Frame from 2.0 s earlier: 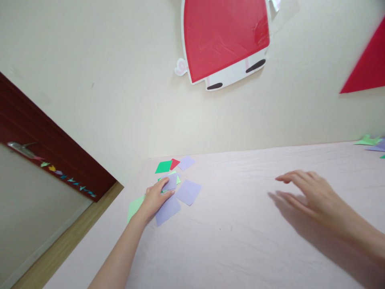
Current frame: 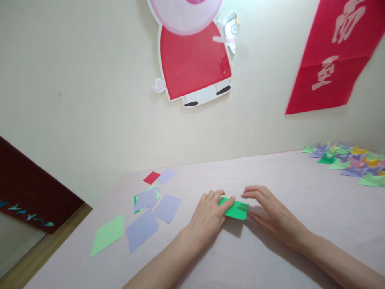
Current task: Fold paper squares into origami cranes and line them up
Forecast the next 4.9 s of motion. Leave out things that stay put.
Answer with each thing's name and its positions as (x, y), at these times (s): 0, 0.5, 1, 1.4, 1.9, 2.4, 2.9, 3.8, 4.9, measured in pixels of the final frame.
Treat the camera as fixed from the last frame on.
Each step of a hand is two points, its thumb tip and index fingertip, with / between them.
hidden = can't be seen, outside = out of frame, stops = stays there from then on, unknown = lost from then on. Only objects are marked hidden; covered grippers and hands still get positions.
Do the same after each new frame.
dark green paper square: (235, 209) (228, 211) stops
left hand: (220, 208)/(231, 195) (238, 253)/(229, 214) (235, 251)/(230, 218) (236, 246)/(228, 215) (244, 248)/(232, 216) (245, 250)/(235, 216) (244, 253)/(235, 218) (227, 245)/(215, 225) unknown
right hand: (250, 209)/(242, 202) (237, 207)/(239, 214) (232, 202)/(232, 207) (231, 202)/(232, 206) (230, 202)/(231, 206) (240, 206)/(240, 212) (244, 206)/(237, 201) (251, 208)/(235, 200) unknown

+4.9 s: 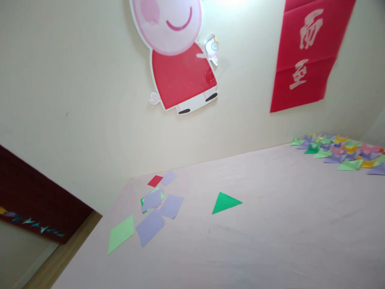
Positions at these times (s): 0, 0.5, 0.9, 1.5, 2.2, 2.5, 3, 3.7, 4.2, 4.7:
dark green paper square: (225, 203) (225, 203) (225, 203) (227, 212) (236, 213) (235, 206) (232, 207) stops

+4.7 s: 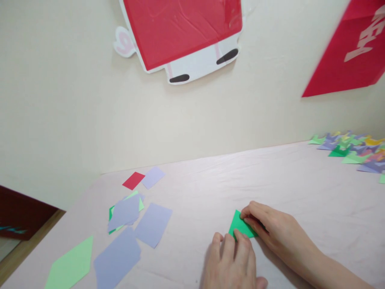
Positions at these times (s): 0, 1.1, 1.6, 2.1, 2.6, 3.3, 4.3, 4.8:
dark green paper square: (240, 226) (245, 228) (243, 235) (237, 233) stops
left hand: (268, 271)/(246, 237) (234, 266)/(217, 242) (247, 266)/(235, 224) (232, 260)/(234, 246) (247, 260)/(246, 248) (243, 259)/(242, 247) (242, 260)/(243, 246) (239, 260)/(242, 244)
right hand: (247, 216)/(245, 223) (271, 221)/(258, 215) (253, 232)/(248, 241) (244, 227)/(251, 236) (238, 218)/(243, 226) (238, 216)/(238, 223) stops

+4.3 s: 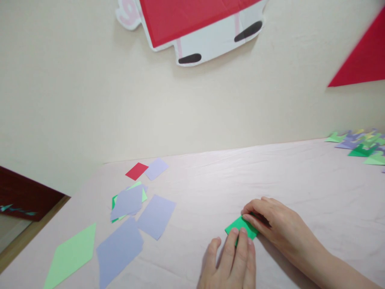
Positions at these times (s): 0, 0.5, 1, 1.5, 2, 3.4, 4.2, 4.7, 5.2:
dark green paper square: (242, 228) (241, 228) (245, 225) (245, 231) (250, 254) (255, 236) (246, 229) stops
left hand: (248, 258)/(249, 243) (244, 258)/(248, 242) (246, 258)/(244, 249) (237, 263)/(230, 251) (229, 264)/(235, 233) (266, 260)/(257, 245) (248, 261)/(248, 239) (243, 257)/(248, 241) (242, 259)/(249, 239)
right hand: (246, 214)/(245, 219) (246, 215)/(246, 219) (258, 229)/(244, 212) (263, 221)/(248, 206) (269, 243)/(269, 258) (279, 243)/(265, 246) (250, 216)/(247, 221) stops

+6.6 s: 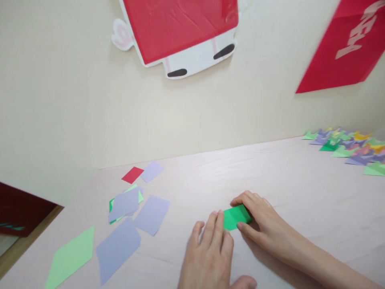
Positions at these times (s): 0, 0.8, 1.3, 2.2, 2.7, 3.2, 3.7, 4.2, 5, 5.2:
dark green paper square: (235, 217) (230, 222) (228, 216) (226, 210) (214, 210) (234, 217) (222, 221) (224, 220) (235, 227) (233, 228)
left hand: (258, 280)/(230, 235) (227, 234)/(224, 210) (215, 208)/(204, 202) (218, 215)/(222, 213) (206, 207)/(212, 212) (226, 221)/(227, 204) (219, 210)/(205, 192) (216, 206)/(211, 195) (226, 219)/(227, 225) (226, 217)/(227, 225)
right hand: (244, 221)/(234, 212) (235, 221)/(233, 219) (238, 211)/(238, 201) (236, 209)/(233, 211) (245, 197)/(245, 202) (239, 217)/(229, 200) (236, 225)/(224, 201) (236, 216)/(231, 218) (235, 217)/(233, 214) (234, 216)/(233, 217)

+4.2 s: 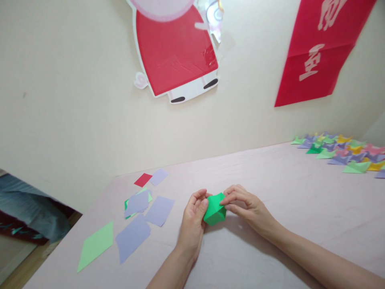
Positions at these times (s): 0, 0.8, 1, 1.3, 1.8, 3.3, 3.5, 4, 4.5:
dark green paper square: (215, 209) (224, 214) (222, 215) (219, 211) (219, 202) (222, 201) (220, 200) (221, 212) (221, 215)
left hand: (208, 198)/(206, 192) (217, 208)/(217, 213) (216, 207)/(217, 212) (220, 210)/(220, 208) (215, 207)/(213, 206) (213, 205)/(216, 210) (213, 206)/(217, 209) (218, 208)/(221, 210) (215, 207)/(219, 215)
right hand: (224, 205)/(221, 208) (225, 208)/(223, 205) (224, 207)/(224, 208) (225, 204)/(226, 207) (228, 198)/(229, 200) (229, 200)/(221, 196) (225, 205)/(219, 201) (223, 208)/(221, 210) (221, 210)/(225, 209)

